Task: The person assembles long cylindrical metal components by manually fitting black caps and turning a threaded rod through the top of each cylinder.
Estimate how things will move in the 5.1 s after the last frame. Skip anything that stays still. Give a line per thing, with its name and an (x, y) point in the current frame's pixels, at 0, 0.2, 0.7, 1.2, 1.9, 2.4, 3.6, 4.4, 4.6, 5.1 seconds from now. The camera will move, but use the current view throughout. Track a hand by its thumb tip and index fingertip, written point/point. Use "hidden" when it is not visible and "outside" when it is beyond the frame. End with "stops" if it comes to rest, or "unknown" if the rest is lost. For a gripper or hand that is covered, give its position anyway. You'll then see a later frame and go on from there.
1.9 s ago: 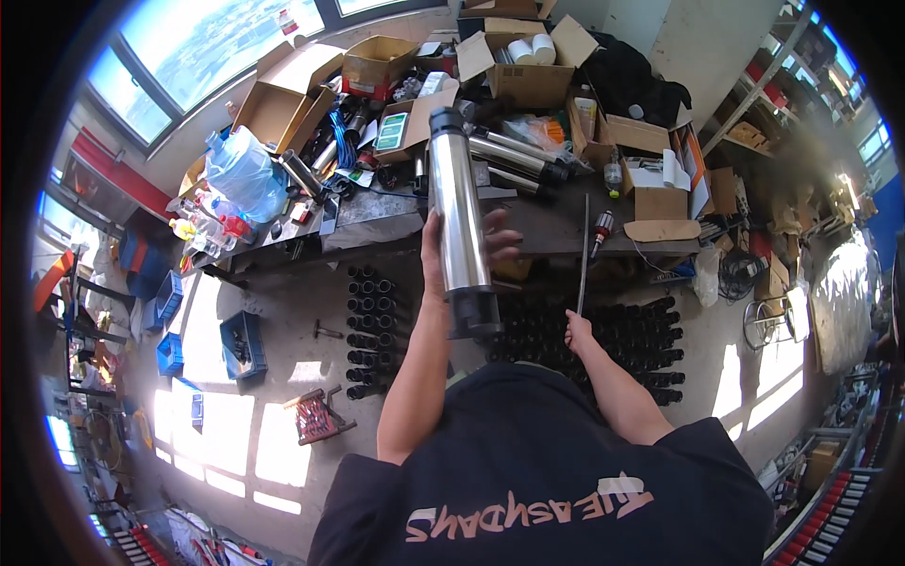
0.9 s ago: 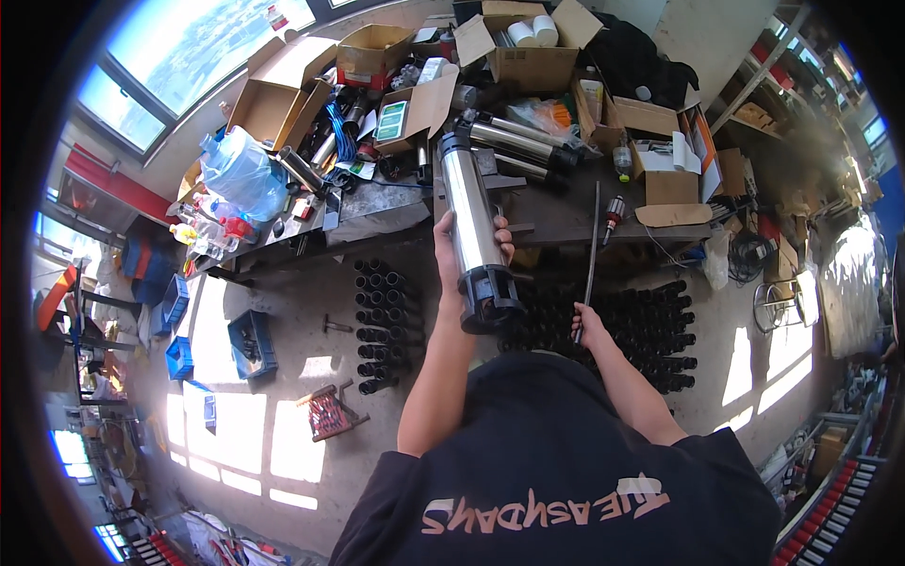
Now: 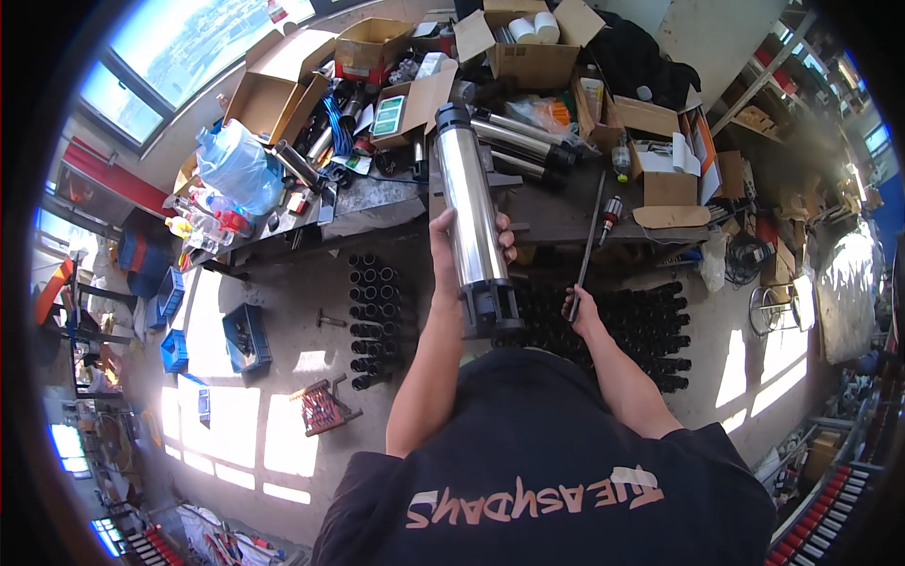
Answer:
steel cylinder with black end caps: (472, 219) (477, 221) (479, 245) (469, 152) (466, 158) (464, 165) (449, 215) (443, 226) (442, 231) (435, 223)
long metal rod: (590, 245) (597, 248) (609, 245) (585, 186) (598, 184) (622, 194) (582, 271) (585, 272) (587, 272) (581, 239)
left hand: (448, 211)/(494, 204) (452, 209)/(495, 206) (460, 227)/(500, 229) (456, 145)/(473, 142) (455, 141)/(484, 171) (446, 143)/(474, 150) (411, 210)/(469, 205) (407, 215)/(460, 222) stops
right hand: (575, 286)/(570, 294) (583, 283)/(581, 295) (607, 325)/(607, 347) (649, 243)/(655, 246) (679, 226)/(689, 246) (680, 263)/(686, 271) (572, 328)/(577, 342) (578, 329)/(583, 342) (580, 329)/(586, 340) (573, 277)/(571, 275)

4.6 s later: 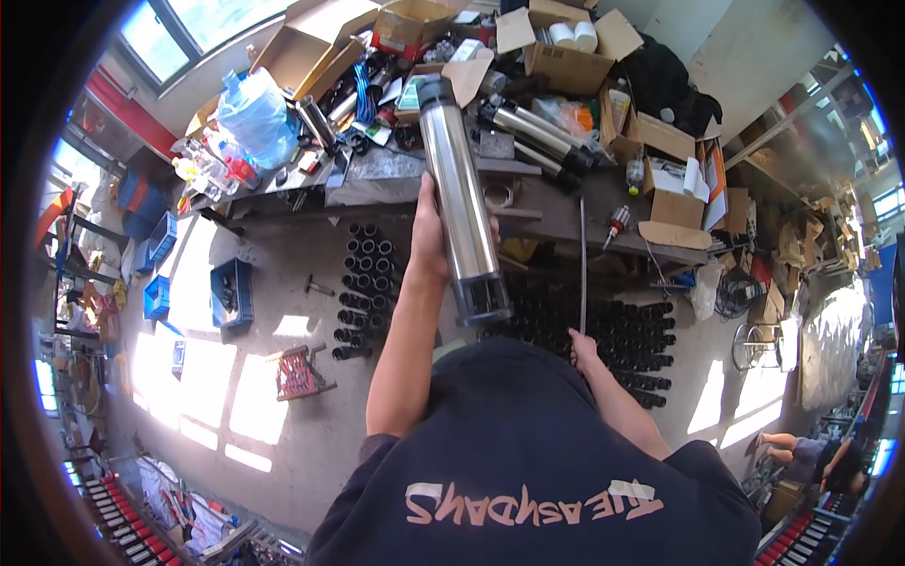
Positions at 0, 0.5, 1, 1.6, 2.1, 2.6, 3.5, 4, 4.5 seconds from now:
steel cylinder with black end caps: (460, 198) (457, 186) (640, 399) (545, 443) hidden hidden hidden hidden hidden
long metal rod: (583, 273) (582, 240) (572, 255) (572, 255) (572, 255) (579, 256) (590, 258) (607, 276) (600, 248)
steel cylinder with black end caps: hidden hidden hidden hidden hidden (362, 349) (345, 385) (470, 130) (493, 113)
left hand: (424, 178)/(478, 189) (427, 174)/(480, 194) (582, 409)/(605, 384) (432, 341)/(430, 333) (370, 351)/(364, 352) (369, 350)/(355, 348) (365, 388)/(314, 370) (475, 100)/(462, 96) (512, 103)/(472, 89)
right hand: (569, 328)/(573, 340) (569, 276)/(567, 274) (676, 394)/(697, 396) (542, 446)/(547, 459) (566, 438)/(573, 451) (592, 296)/(596, 295) (581, 304)/(581, 312) (598, 348)/(595, 367) (589, 344)/(588, 362)

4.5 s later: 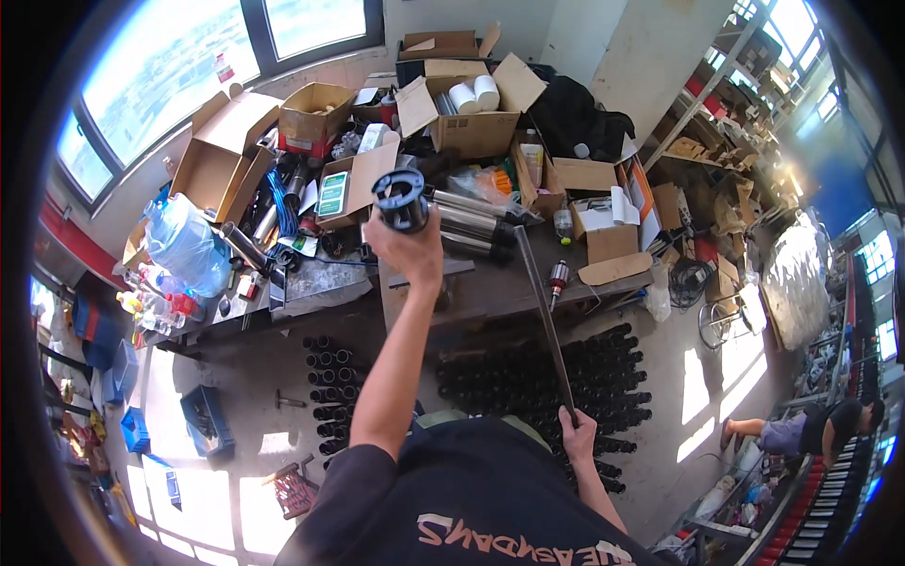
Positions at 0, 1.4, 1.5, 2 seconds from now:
long metal rod: (549, 325) (469, 173) (546, 190) (468, 230)
steel cylinder with black end caps: (413, 229) (445, 256) (455, 260) (429, 267)
left hand: (429, 212)/(386, 209) (476, 243)/(451, 223) (489, 253)/(461, 230) (459, 264)/(433, 240)
right hand: (563, 409)/(567, 424) (334, 130)/(333, 136) (455, 107)/(467, 113) (587, 266)/(603, 273)

